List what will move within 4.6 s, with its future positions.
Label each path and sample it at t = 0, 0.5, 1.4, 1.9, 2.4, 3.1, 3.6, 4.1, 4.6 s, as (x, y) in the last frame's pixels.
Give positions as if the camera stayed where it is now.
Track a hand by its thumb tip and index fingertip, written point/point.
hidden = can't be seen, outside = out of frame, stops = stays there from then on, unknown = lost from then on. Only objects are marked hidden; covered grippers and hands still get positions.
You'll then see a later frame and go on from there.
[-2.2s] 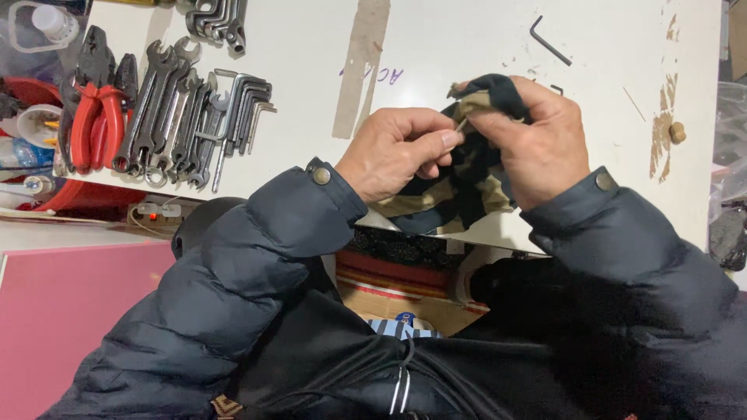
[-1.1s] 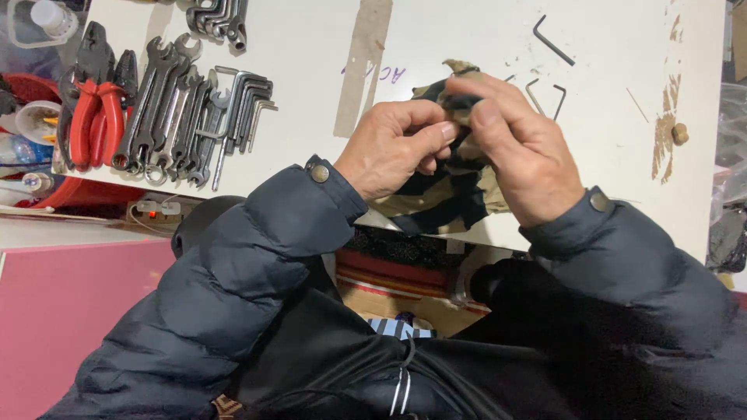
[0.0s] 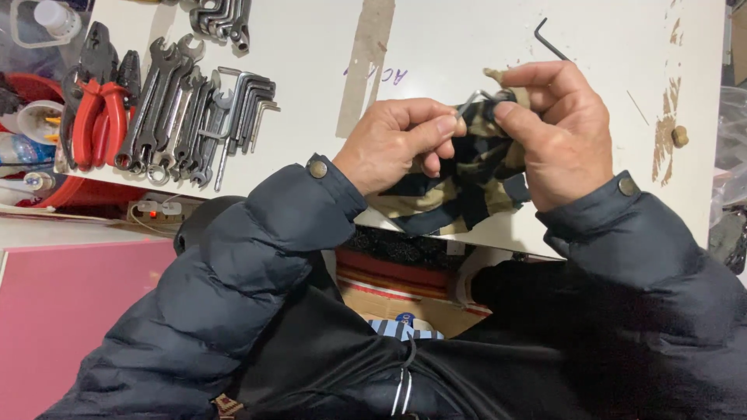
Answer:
black and tan striped cloth: (476, 166) (466, 171) (471, 171) (478, 159) (462, 169) (457, 175) (465, 169) (475, 155) (471, 167)
silver hex key: (466, 105) (464, 119) (466, 127) (458, 102) (452, 120) (457, 119) (461, 118) (450, 101) (453, 118)
left hand: (449, 125)/(464, 127) (454, 129)/(465, 142) (455, 132)/(465, 146) (447, 121)/(456, 133) (447, 125)/(454, 137) (447, 133)/(451, 143) (454, 131)/(458, 144) (441, 120)/(452, 133) (446, 123)/(456, 139)
right hand: (500, 107)/(509, 79) (488, 116)/(482, 84) (490, 113)/(488, 76) (508, 88)/(549, 55) (468, 107)/(471, 79) (463, 108)/(460, 107) (481, 89)/(484, 86) (520, 75)/(526, 59) (472, 104)/(499, 90)

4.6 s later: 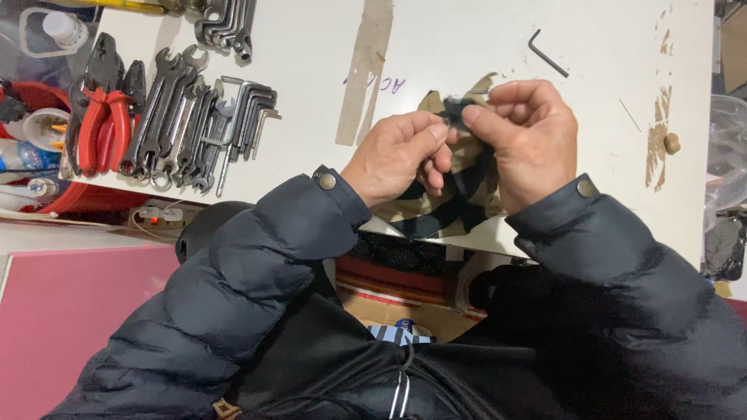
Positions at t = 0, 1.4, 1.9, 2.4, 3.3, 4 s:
silver hex key: (449, 124) hidden hidden hidden hidden (462, 106)
left hand: (443, 128)/(453, 144) (453, 133)/(455, 144) (452, 134)/(454, 143) (454, 136)/(454, 152) (456, 139)/(463, 148) (449, 129)/(449, 127)
right hand: (468, 110)/(494, 97) (468, 114)/(482, 113) (467, 115)/(474, 115) (470, 116)/(481, 111) (473, 124)/(488, 111) (465, 175)/(493, 137)

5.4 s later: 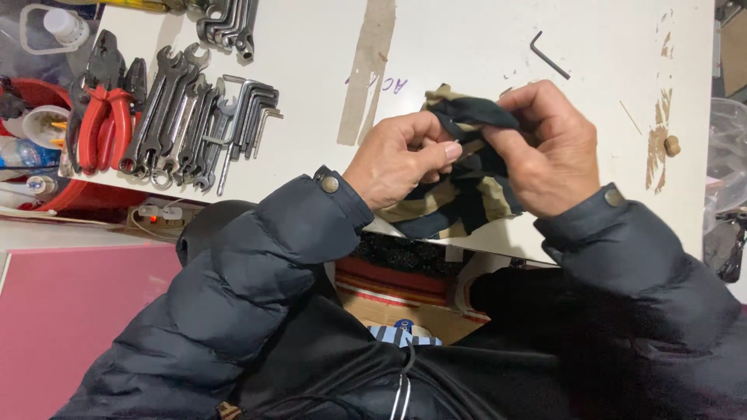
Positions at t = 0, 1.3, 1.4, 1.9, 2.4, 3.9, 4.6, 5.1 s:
black and tan striped cloth: (467, 169) (475, 160) (476, 157) (476, 156) (481, 163) (474, 158) stops
silver hex key: hidden (476, 141) (472, 134) (480, 136) (479, 154) (469, 133) (458, 116) (450, 104)
left hand: (457, 149)/(445, 156) (461, 150)/(466, 142) (458, 144)/(467, 135) (462, 149)/(469, 139) (468, 160)/(472, 154) (457, 142)/(459, 147) (455, 137)/(464, 144) (442, 119)/(451, 133)
right hand: (489, 124)/(496, 112) (509, 101)/(503, 87) (504, 115)/(500, 97) (505, 105)/(505, 90) (506, 106)/(504, 95) (498, 111)/(508, 97) (488, 125)/(492, 106) (507, 111)/(514, 95)

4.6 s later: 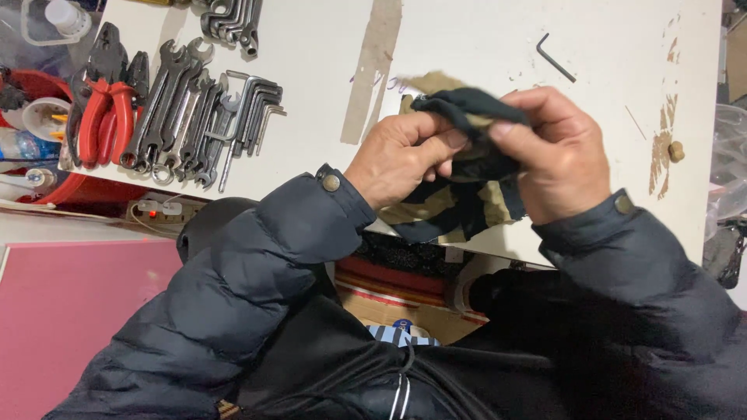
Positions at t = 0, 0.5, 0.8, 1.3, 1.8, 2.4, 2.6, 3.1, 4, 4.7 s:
left hand: (462, 138)/(470, 146) (449, 121)/(457, 134) (453, 128)/(452, 153) (449, 120)/(455, 140) (454, 132)/(456, 151) (456, 133)/(464, 149) (454, 140)/(456, 162) (451, 129)/(454, 150) (458, 143)/(470, 161) (459, 143)/(465, 165)
right hand: (496, 127)/(500, 109) (515, 114)/(522, 97) (486, 126)/(489, 112) (495, 125)/(497, 114) (484, 120)/(485, 109) (488, 123)/(490, 105) (488, 128)/(476, 116) (488, 129)/(490, 117) (483, 123)/(490, 109) (482, 112)/(493, 90)

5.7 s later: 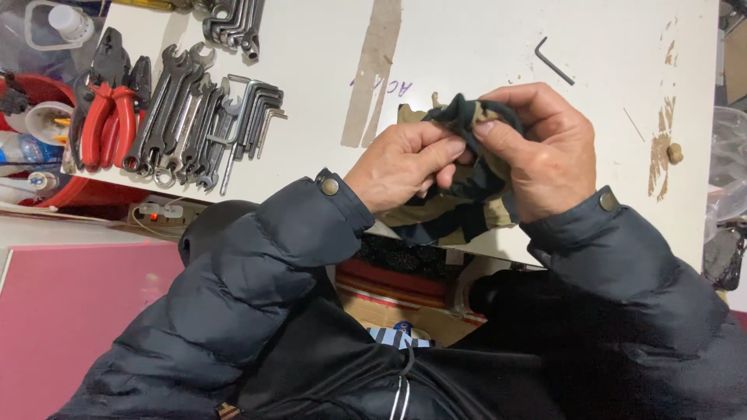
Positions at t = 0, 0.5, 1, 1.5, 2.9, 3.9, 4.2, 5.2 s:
silver hex key: hidden (463, 136) (464, 134) (465, 132) (463, 129) (467, 122) (468, 119) (475, 118)
left hand: (459, 143)/(464, 162) (454, 142)/(463, 154) (457, 140)/(464, 155) (454, 137)/(466, 151) stops
right hand: (480, 124)/(488, 103) (482, 117)/(503, 108) (481, 120)/(498, 106) (487, 113)/(499, 90) (475, 122)/(481, 118) (477, 126)/(480, 122) (481, 124)/(475, 119) (512, 103)/(505, 94)

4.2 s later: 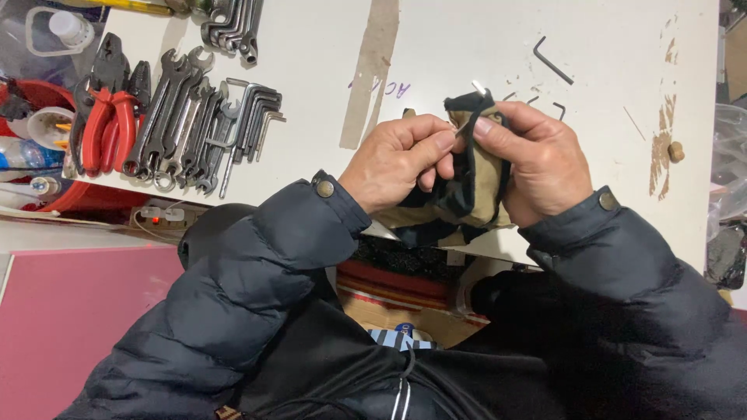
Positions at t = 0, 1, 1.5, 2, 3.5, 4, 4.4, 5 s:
black and tan striped cloth: (470, 174) (479, 166) (475, 169) (473, 173) (461, 177) (459, 163) (473, 141) (481, 133)
silver hex key: (465, 120) (471, 119) (471, 132) (470, 138) (462, 101) (434, 68) hidden hidden
left hand: (451, 135)/(462, 149) (455, 141)/(459, 147) (458, 144)/(463, 156) (458, 148)/(466, 159) (444, 125)/(453, 127) (420, 100)/(432, 98) (436, 119)/(448, 124) (449, 136)/(463, 145)
right hand: (477, 125)/(472, 120) (509, 104)/(501, 94) (501, 102)/(500, 78) (497, 108)/(493, 87) (471, 145)/(480, 90) (515, 145)/(502, 137) (518, 105)/(513, 83) (509, 115)/(504, 76)

